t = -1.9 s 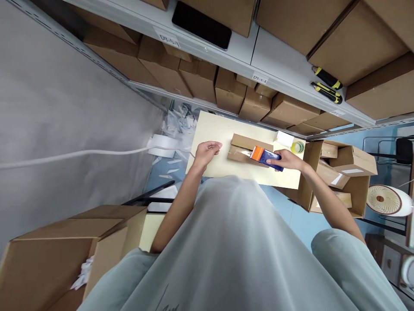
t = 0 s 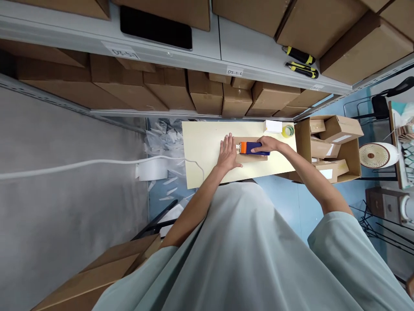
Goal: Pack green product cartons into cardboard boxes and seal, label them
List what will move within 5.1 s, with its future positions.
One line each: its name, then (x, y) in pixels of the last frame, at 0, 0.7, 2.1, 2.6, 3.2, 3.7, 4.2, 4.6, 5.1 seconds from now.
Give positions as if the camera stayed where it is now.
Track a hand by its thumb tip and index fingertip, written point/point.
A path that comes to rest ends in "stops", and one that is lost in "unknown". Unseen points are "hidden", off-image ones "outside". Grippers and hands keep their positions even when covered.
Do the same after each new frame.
orange and blue tape dispenser: (253, 149) (263, 145) (287, 142) (280, 146) (277, 148) (281, 107) (259, 48) (263, 50) (263, 50)
left hand: (245, 166)/(232, 136) (245, 161)/(231, 136) (247, 158)/(229, 136) (249, 158)/(231, 136) (262, 162)/(248, 137) (276, 113)/(264, 75) (257, 68)/(235, 30) (259, 121)/(247, 102) (262, 156)/(261, 144)
right hand: (249, 154)/(259, 151) (258, 153)/(267, 150) (290, 146)/(290, 146) (279, 150)/(284, 150) (276, 152)/(279, 152) (278, 115)/(285, 112) (260, 56)/(265, 50) (275, 91)/(274, 79) (266, 145)/(262, 142)

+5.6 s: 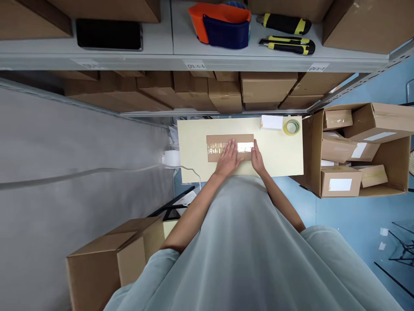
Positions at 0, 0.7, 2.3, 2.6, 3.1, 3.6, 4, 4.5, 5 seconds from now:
small brown cardboard box: (230, 148) (231, 151) (236, 156) stops
left hand: (241, 158)/(236, 143) (226, 163)/(210, 147) (219, 159)/(211, 151) (244, 143)/(237, 129) (260, 130)/(263, 113) (258, 132)/(261, 114) (259, 131)/(260, 114) (262, 132)/(264, 117) (262, 126)/(265, 119)
right hand: (253, 145)/(255, 139) (251, 154)/(258, 145) (257, 158)/(258, 152) (267, 142)/(271, 136) (273, 128)/(274, 113) (272, 128)/(270, 114) (271, 130)/(270, 114) (276, 129)/(274, 117) (277, 130)/(276, 117)

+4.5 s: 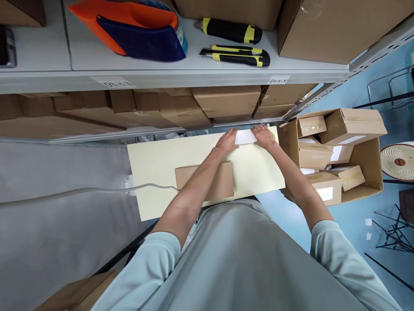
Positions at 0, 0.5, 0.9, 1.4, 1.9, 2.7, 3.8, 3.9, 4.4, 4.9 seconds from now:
white shipping label: (245, 136) (245, 137) (244, 137) (250, 134) (266, 136) (274, 157) (145, 252) (133, 261) outside outside
left hand: (238, 147)/(238, 130) (236, 142)/(239, 133) (238, 142)/(240, 127) (245, 134)/(243, 121) (250, 144)/(256, 133) (251, 143)/(256, 141) (139, 228)/(149, 227) (134, 230)/(144, 228) (105, 246)/(120, 237) (105, 256)/(119, 248)
right hand: (253, 143)/(250, 129) (254, 143)/(251, 130) (248, 146)/(248, 129) (245, 133)/(248, 126) (271, 130)/(271, 137) (280, 156)/(276, 158) (221, 206)/(207, 210) (219, 208)/(205, 211) (193, 227)/(177, 234) (183, 222)/(170, 220)

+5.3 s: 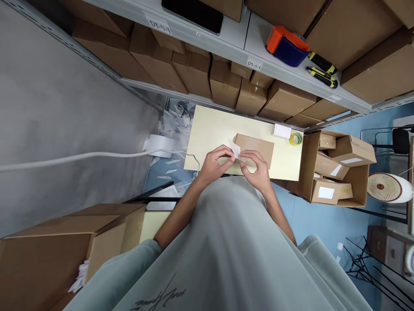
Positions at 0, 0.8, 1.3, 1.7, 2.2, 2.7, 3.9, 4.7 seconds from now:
white shipping label: (237, 152) (241, 160) (254, 155) (243, 155) (239, 149) (238, 147) (243, 156) (244, 156)
left hand: (234, 157)/(234, 161) (231, 164)/(229, 165) (238, 160)/(235, 152) (240, 156)/(235, 148) (238, 152)/(235, 145) (232, 148)/(231, 141) (241, 157)/(240, 150) (242, 157)/(241, 151)
right hand: (241, 163)/(238, 158) (254, 163)/(252, 165) (258, 159)/(257, 161) (248, 157)/(248, 160) (242, 151)/(243, 155) (243, 148)/(244, 153) (247, 159)/(248, 162) (248, 158)/(249, 161)

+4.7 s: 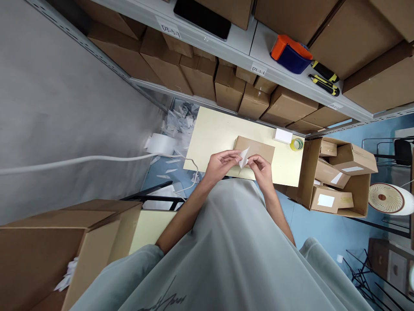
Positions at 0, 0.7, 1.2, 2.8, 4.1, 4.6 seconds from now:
white shipping label: (244, 158) (243, 157) (242, 156) (246, 152) (263, 151) (267, 151)
left hand: (242, 159)/(241, 153) (241, 159)/(240, 152) (240, 157)/(239, 150) (158, 105)/(146, 102) (257, 152)/(248, 154) (261, 154)/(253, 155)
right hand: (248, 160)/(248, 164) (247, 159)/(247, 163) (246, 159)/(247, 162) (255, 151)/(254, 155) (268, 161)/(264, 164) (273, 156)/(270, 160)

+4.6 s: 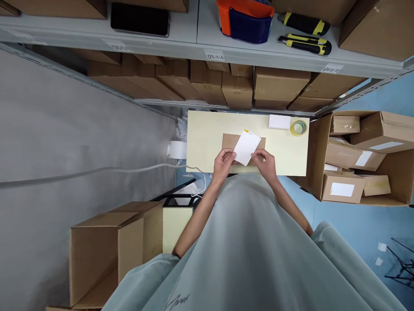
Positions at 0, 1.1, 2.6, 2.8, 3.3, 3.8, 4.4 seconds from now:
left hand: (236, 153)/(233, 154) (236, 156)/(233, 159) (235, 154)/(235, 159) (235, 154)/(235, 159) (235, 156)/(235, 158) (237, 161)/(233, 157) (240, 140)/(234, 152)
right hand: (251, 152)/(252, 156) (250, 151)/(250, 155) (250, 150)/(249, 154) (250, 149)/(250, 154) (250, 154)/(250, 156) (247, 163)/(250, 155) (248, 139)/(251, 152)

